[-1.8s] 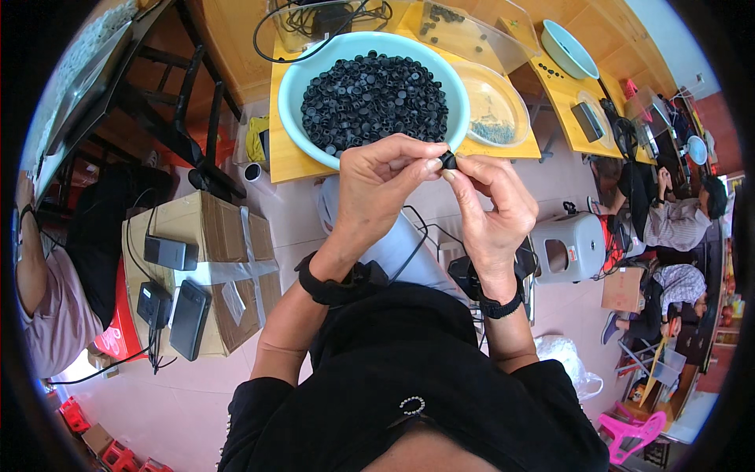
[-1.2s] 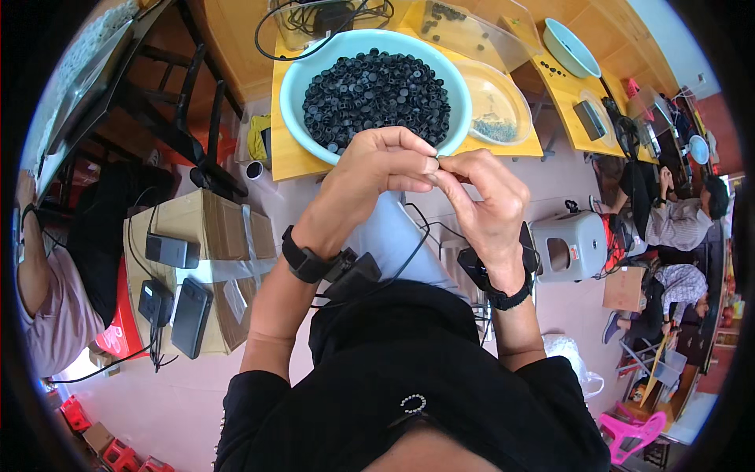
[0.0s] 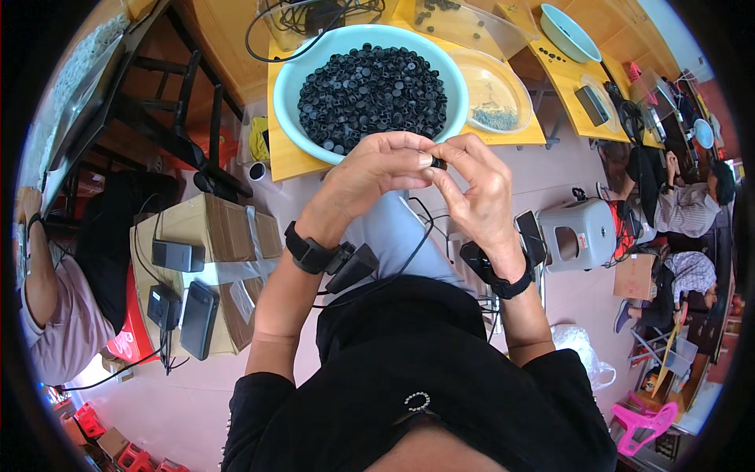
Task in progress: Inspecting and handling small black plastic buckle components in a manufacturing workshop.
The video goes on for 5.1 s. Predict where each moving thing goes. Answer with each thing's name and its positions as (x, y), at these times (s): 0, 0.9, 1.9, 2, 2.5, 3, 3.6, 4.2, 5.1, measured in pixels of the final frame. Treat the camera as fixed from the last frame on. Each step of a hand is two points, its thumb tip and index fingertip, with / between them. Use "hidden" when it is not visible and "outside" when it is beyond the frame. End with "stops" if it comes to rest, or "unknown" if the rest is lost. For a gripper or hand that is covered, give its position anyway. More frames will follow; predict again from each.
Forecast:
round black plastic buckle: (438, 163) (423, 152) (423, 142) (423, 142) (419, 151) (413, 138) (395, 131) (388, 134) (402, 135)
left hand: (425, 156)/(436, 148) (413, 150)/(431, 141) (419, 148)/(422, 133) (420, 150)/(423, 135) (418, 158)/(422, 140) (414, 146)/(417, 129) (395, 140)/(397, 121) (378, 137)/(390, 121) (404, 149)/(407, 125)
right hand: (438, 172)/(434, 150) (439, 174)/(445, 149) (438, 153)/(433, 135) (438, 152)/(433, 135) (431, 159)/(427, 144) (429, 148)/(434, 131) (410, 143)/(420, 127) (395, 150)/(406, 123) (419, 144)/(418, 135)

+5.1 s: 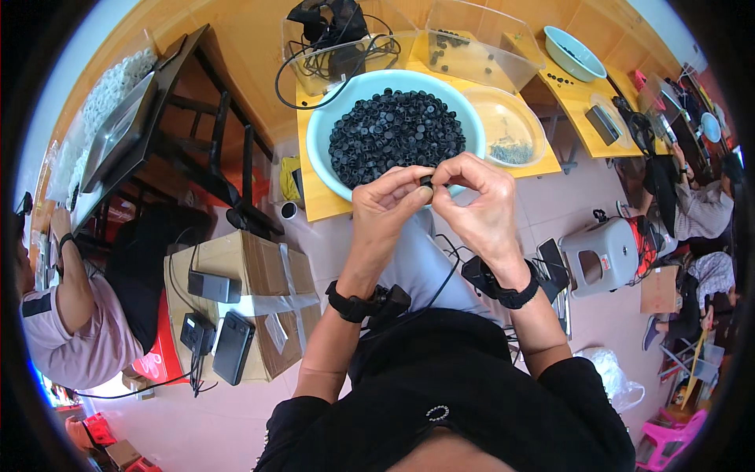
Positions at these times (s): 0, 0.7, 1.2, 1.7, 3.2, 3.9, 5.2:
round black plastic buckle: (426, 181) (417, 172) (410, 172) (416, 181) (440, 170) (448, 177) (458, 174)
left hand: (428, 193)/(430, 171) (420, 183)/(417, 160) (416, 182)/(411, 160) (420, 186)/(420, 171) (424, 165)/(444, 169) (433, 180)/(446, 174) (445, 170)/(452, 172)
right hand: (441, 187)/(440, 179) (447, 182)/(434, 158) (438, 179)/(429, 162) (434, 198)/(427, 175) (443, 178)/(441, 156) (448, 187)/(447, 165) (453, 184)/(456, 160)

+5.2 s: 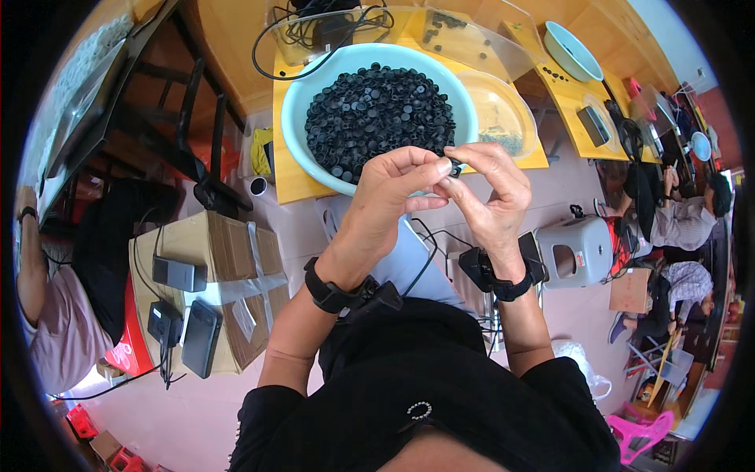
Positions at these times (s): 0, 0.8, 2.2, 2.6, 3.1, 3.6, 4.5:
round black plastic buckle: (453, 168) (508, 160) (546, 135) (560, 136) (648, 161) (525, 68) hidden
left hand: (440, 162)/(446, 164) (393, 147)/(398, 141) (392, 157)/(389, 153) (388, 157)/(385, 153) (385, 158)/(383, 154) (388, 161)/(385, 156) (387, 155)/(384, 154)
right hand: (446, 177)/(453, 151) (502, 170)/(517, 153) (540, 143)/(551, 127) (551, 143)/(563, 125) (630, 150)/(655, 141) (527, 73)/(530, 68) (551, 125)/(549, 116)

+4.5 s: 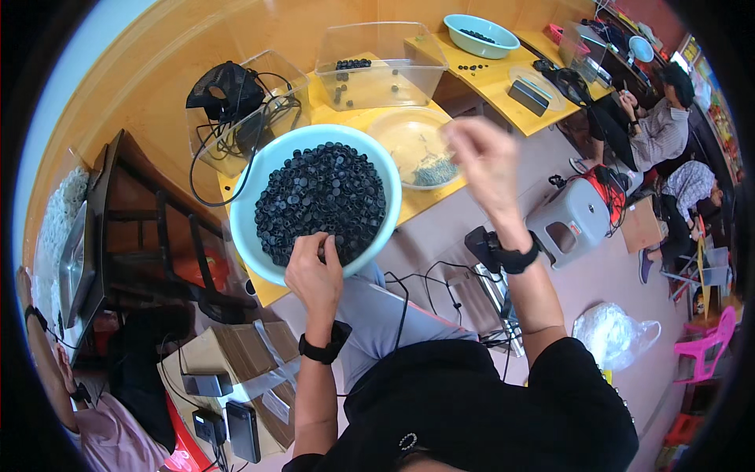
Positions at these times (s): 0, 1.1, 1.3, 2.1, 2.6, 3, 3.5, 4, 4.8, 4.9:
small black plastic buckle insert: hidden hidden hidden hidden hidden hidden hidden (323, 236) (330, 251) (335, 252)
left hand: (328, 239)/(326, 239) (327, 239)/(325, 240) (327, 239)/(326, 240) (319, 238)/(316, 239) (316, 199)/(321, 187) (328, 203)/(331, 196) (323, 195)/(324, 192) (314, 243)/(322, 223) (323, 255)/(322, 239) (326, 257)/(323, 243)
right hand: (456, 142)/(450, 135) (415, 165)/(410, 162) (407, 163)/(401, 160) (404, 184)/(398, 177) (364, 188)/(361, 183) (363, 188)/(362, 185) (364, 189)/(361, 186) (349, 221)/(343, 208) (335, 243)/(327, 231) (337, 242)/(331, 231)

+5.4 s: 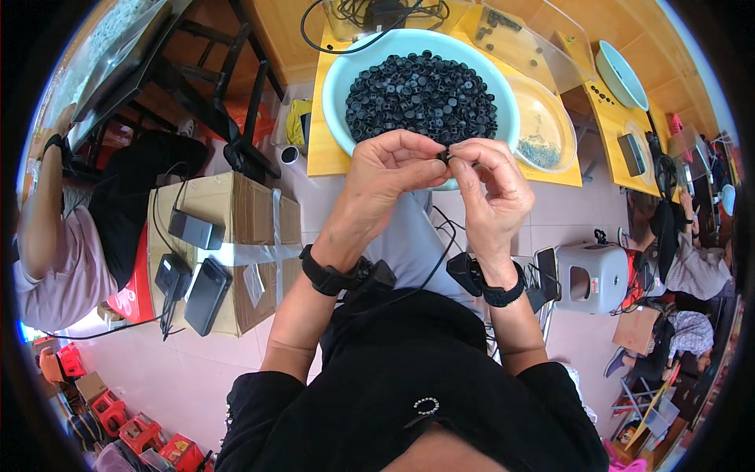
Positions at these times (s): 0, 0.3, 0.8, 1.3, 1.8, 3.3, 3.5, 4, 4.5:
small black plastic buckle insert: (444, 157) (445, 158) (450, 164) (467, 180) hidden (497, 185) stops
tiny metal spring: (448, 156) (452, 152) (456, 158) (473, 181) hidden (501, 186) stops
round black plastic buckle cap: hidden hidden hidden hidden hidden hidden hidden (434, 117) (463, 172)
left hand: (438, 165)/(436, 149) (432, 162)/(438, 148) (436, 167)/(441, 153) (422, 159)/(423, 131) (465, 138)/(478, 28) (415, 117)/(414, 105) (415, 123)/(415, 113) (434, 127)/(436, 114) (459, 179)/(467, 155)
right hand: (455, 161)/(460, 154) (456, 169)/(461, 147) (453, 179)/(459, 153) (462, 192)/(468, 171) (471, 211)/(475, 193) (494, 192)/(499, 178) (490, 191)/(494, 176) (493, 190)/(497, 174) (490, 191)/(502, 171)

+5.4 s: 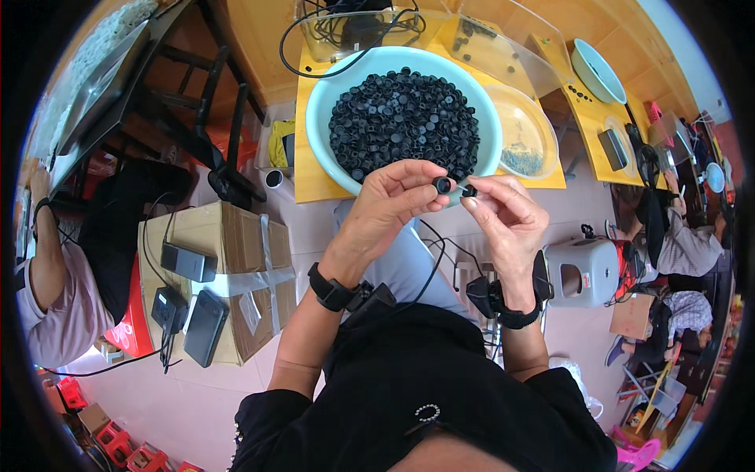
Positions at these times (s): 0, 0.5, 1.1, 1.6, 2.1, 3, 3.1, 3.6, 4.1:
small black plastic buckle insert: (468, 191) (465, 196) (456, 192) (453, 191) stops
right hand: (467, 205)/(473, 183) (462, 206)/(471, 185) (458, 204)/(464, 186) (457, 203)/(461, 188) (458, 204)/(463, 188) (456, 205)/(464, 191) (459, 207)/(469, 195) (460, 209)/(473, 200) (465, 208)/(465, 198)

